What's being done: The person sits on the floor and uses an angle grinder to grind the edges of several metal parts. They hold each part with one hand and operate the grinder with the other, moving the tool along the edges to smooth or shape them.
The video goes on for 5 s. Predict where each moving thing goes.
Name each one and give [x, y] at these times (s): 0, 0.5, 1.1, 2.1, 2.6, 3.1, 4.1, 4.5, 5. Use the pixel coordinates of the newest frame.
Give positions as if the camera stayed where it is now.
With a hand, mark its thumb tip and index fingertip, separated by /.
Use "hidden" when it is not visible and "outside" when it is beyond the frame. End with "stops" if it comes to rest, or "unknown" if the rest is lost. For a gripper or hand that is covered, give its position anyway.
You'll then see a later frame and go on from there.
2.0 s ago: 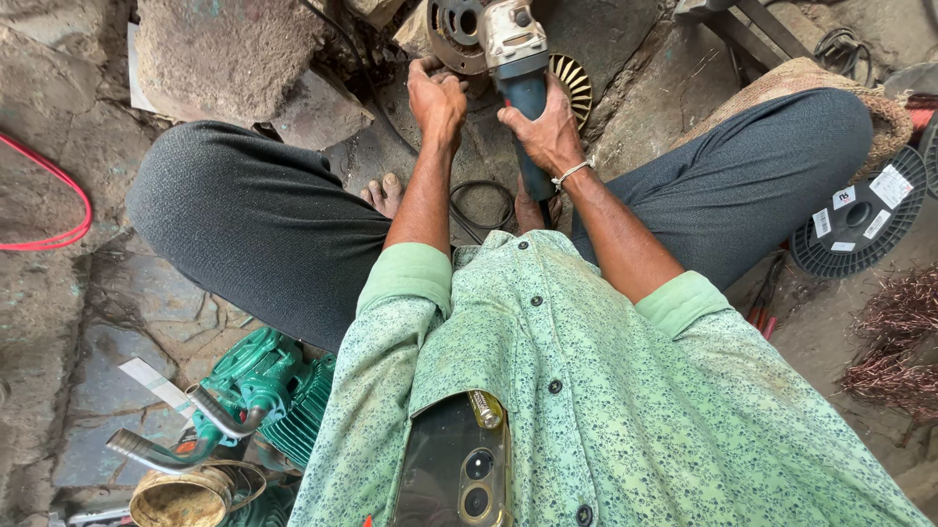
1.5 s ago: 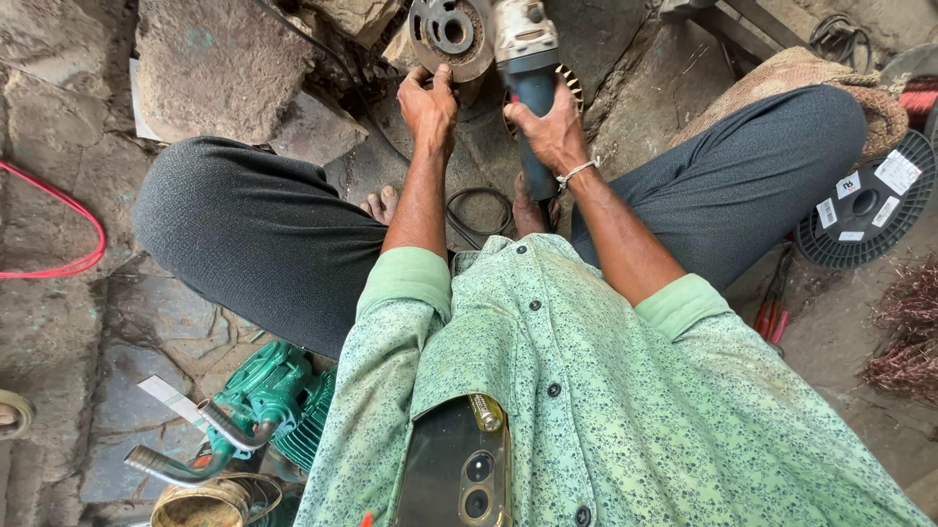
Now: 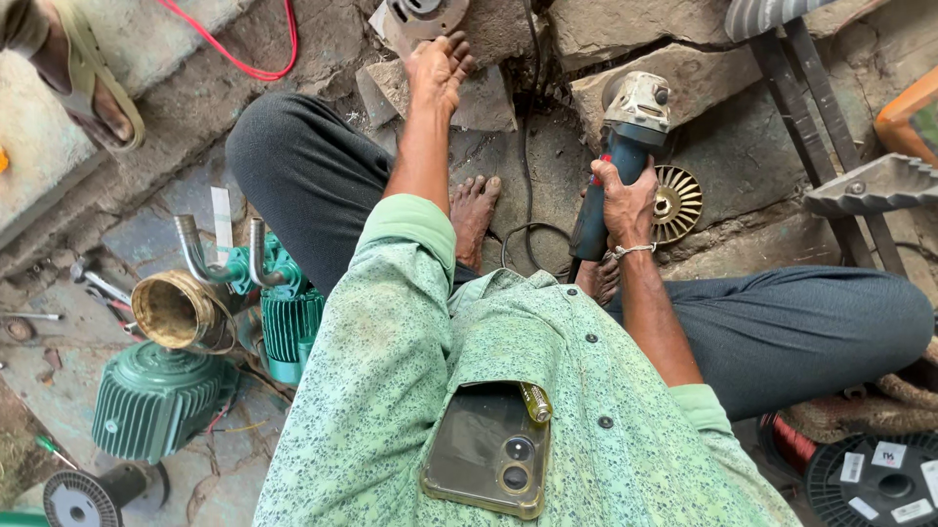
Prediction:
blue and silver angle grinder: [626, 152] [627, 145] [655, 123] [649, 128] [655, 121] [660, 136] [620, 135] [622, 130] [633, 123]
round slotted metal pump plate: [427, 9] [420, 7] [420, 7] [420, 7] [420, 7] [431, 1] outside outside outside
left hand: [448, 28]/[445, 22] [503, 71]/[490, 49] [625, 207]/[612, 153] [621, 222]/[610, 186] [600, 185]/[585, 145] [592, 177]/[588, 144] [480, 22]/[410, 32] outside [500, 16]/[462, 18]
right hand: [597, 162]/[618, 150] [598, 150]/[620, 137] [634, 113]/[645, 119] [624, 115]/[634, 116] [635, 110]/[657, 120] [639, 128]/[646, 128] [598, 136]/[613, 128] [600, 126]/[609, 127] [612, 113]/[621, 114]

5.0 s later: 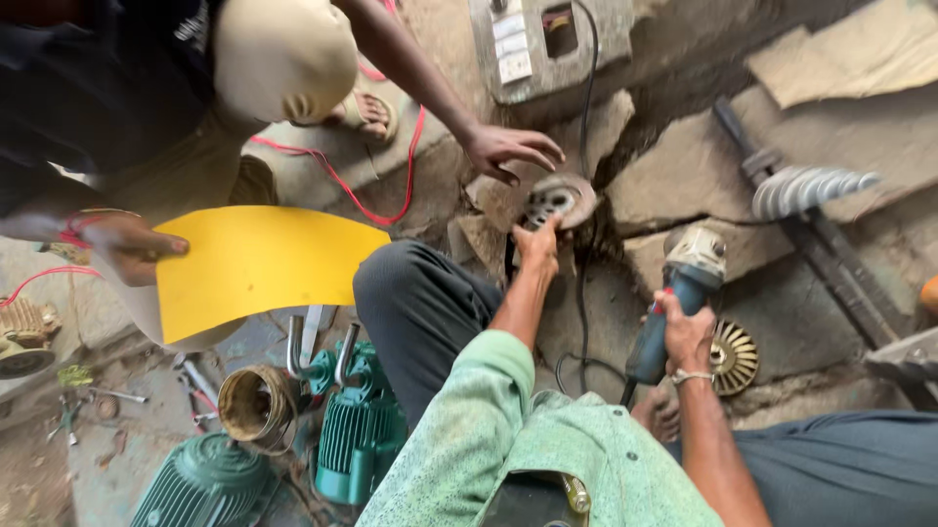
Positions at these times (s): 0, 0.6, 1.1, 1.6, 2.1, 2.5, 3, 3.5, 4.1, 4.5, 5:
blue and silver angle grinder: [680, 300] [714, 318] [714, 348] [712, 349] [695, 332] [698, 336] [701, 334] [704, 337] [704, 335] [708, 338] [705, 331]
round slotted metal pump plate: [557, 202] [646, 264] [662, 281] [664, 280] [646, 274] [651, 278] stops
left hand: [562, 208]/[530, 206] [649, 268]/[630, 248] [665, 289]/[641, 266] [665, 286]/[637, 269] [652, 278]/[628, 281] [656, 286]/[630, 273] [655, 293]/[631, 281] stops
right hand: [659, 290]/[668, 291] [689, 305]/[700, 312] [684, 335]/[700, 341] [684, 338]/[699, 344] [665, 321]/[683, 325] [671, 325]/[688, 330] [672, 330]/[691, 332] [678, 331]/[696, 336] [676, 330]/[697, 334] [678, 331]/[703, 336] [676, 323]/[696, 331]

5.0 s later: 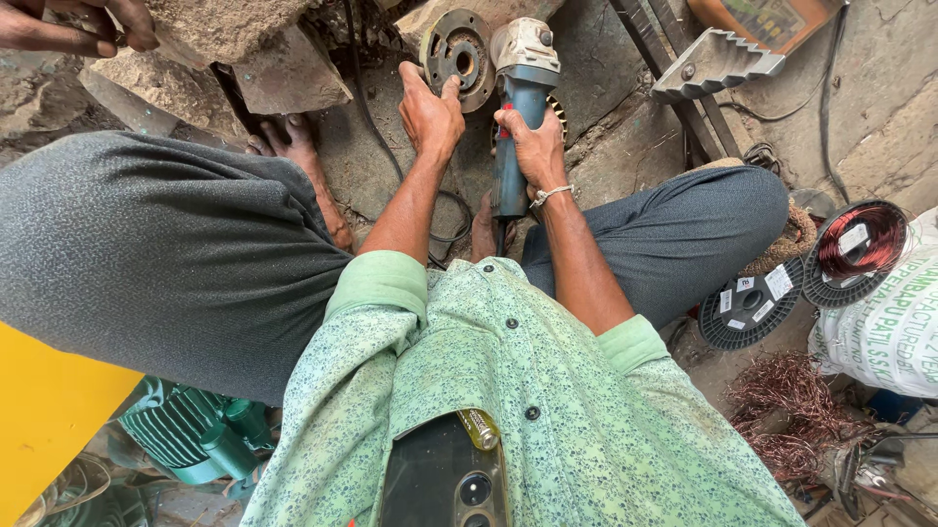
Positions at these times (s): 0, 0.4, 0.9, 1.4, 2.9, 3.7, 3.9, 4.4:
blue and silver angle grinder: [522, 104] [519, 96] [520, 93] [513, 87] [514, 92] [523, 90] stops
right hand: [492, 106]/[510, 104] [490, 100]/[510, 93] [489, 95]/[511, 88] [482, 92]/[509, 79] [488, 104]/[508, 91] [496, 100]/[517, 90] stops

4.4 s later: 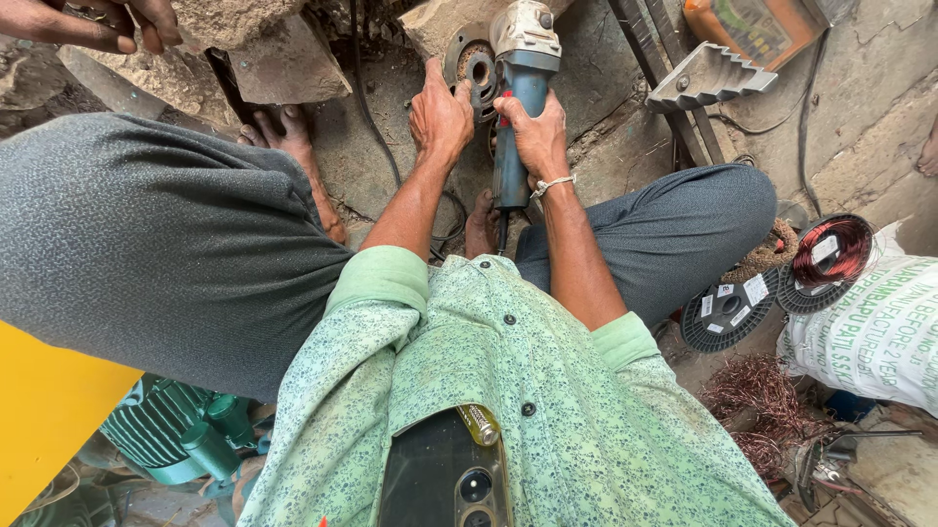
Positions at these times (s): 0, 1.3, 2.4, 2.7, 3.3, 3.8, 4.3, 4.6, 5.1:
right hand: [494, 100]/[516, 86] [494, 103]/[516, 93] [507, 108]/[521, 100] [491, 104]/[509, 94] [496, 99]/[513, 88] [503, 101]/[522, 91] [509, 109]/[524, 103] stops

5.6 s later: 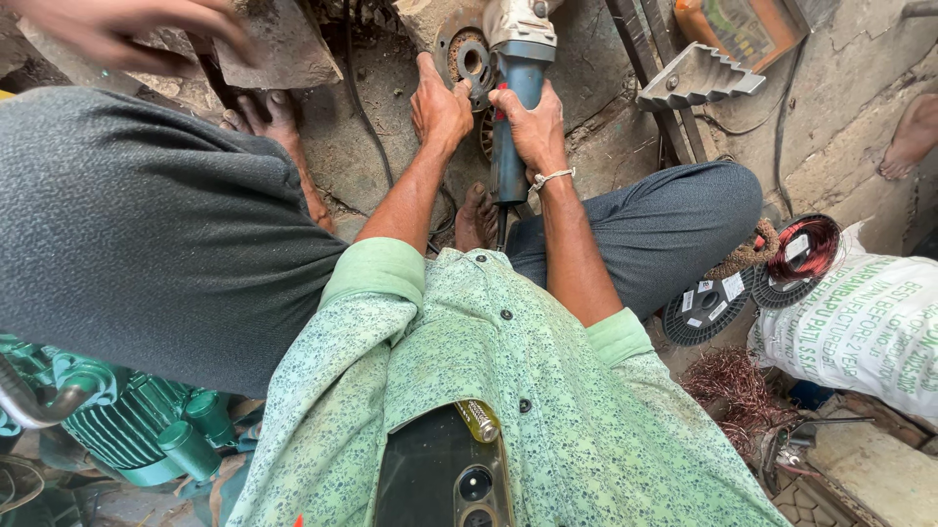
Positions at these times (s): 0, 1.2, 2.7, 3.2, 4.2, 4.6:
blue and silver angle grinder: [519, 82] [512, 77] [532, 94] [512, 101] [515, 90] [491, 83]
round slotted metal pump plate: [469, 62] [469, 60] [455, 60] [453, 60] [463, 64] [443, 60]
left hand: [468, 77]/[432, 53] [468, 77]/[435, 53] [436, 35]/[438, 45] [445, 50]/[424, 39] [458, 62]/[435, 51] [457, 65]/[437, 50]
right hand: [493, 95]/[514, 85] [483, 84]/[506, 70] [506, 91]/[522, 84] [485, 98]/[503, 93] [484, 86]/[507, 78] [461, 88]/[490, 72]

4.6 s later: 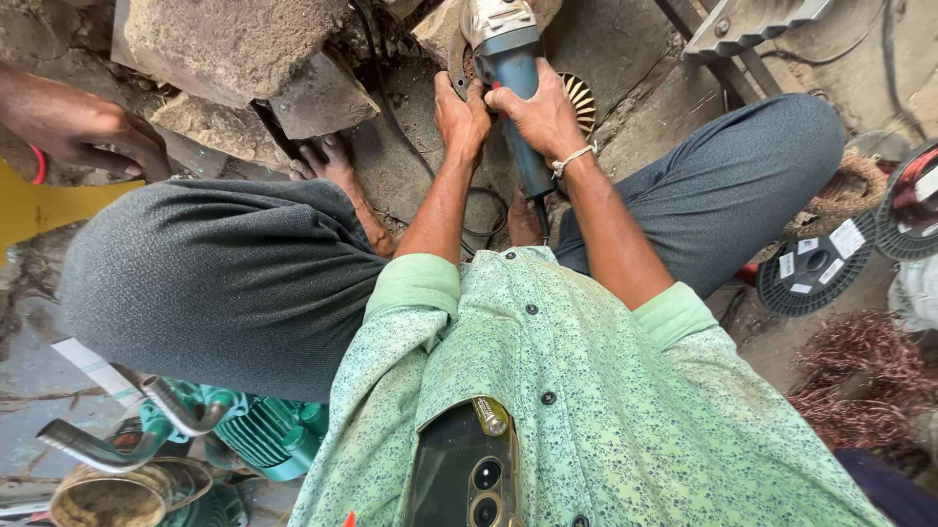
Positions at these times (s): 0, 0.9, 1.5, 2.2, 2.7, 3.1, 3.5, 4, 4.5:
blue and silver angle grinder: [514, 76] [539, 77] [537, 75] [542, 71] [532, 75] [540, 76] [530, 76] [527, 79] [558, 78]
round slotted metal pump plate: [466, 66] [491, 62] [490, 62] [494, 62] [488, 62] [493, 61] [488, 64] [484, 69] [485, 52]
left hand: [480, 66]/[459, 58] [485, 67]/[453, 57] [485, 66]/[456, 58] [485, 64]/[456, 56] [486, 64]/[459, 58] [488, 65]/[462, 57] [488, 65]/[461, 56] [459, 36]/[464, 57] [484, 54]/[453, 49]
right hand: [484, 89]/[512, 65] [511, 94]/[533, 78] [506, 87]/[533, 68] [508, 79]/[535, 63] [501, 94]/[528, 69] [509, 92]/[534, 70] [497, 93]/[524, 68] [495, 95]/[525, 65] [527, 86]/[553, 69]

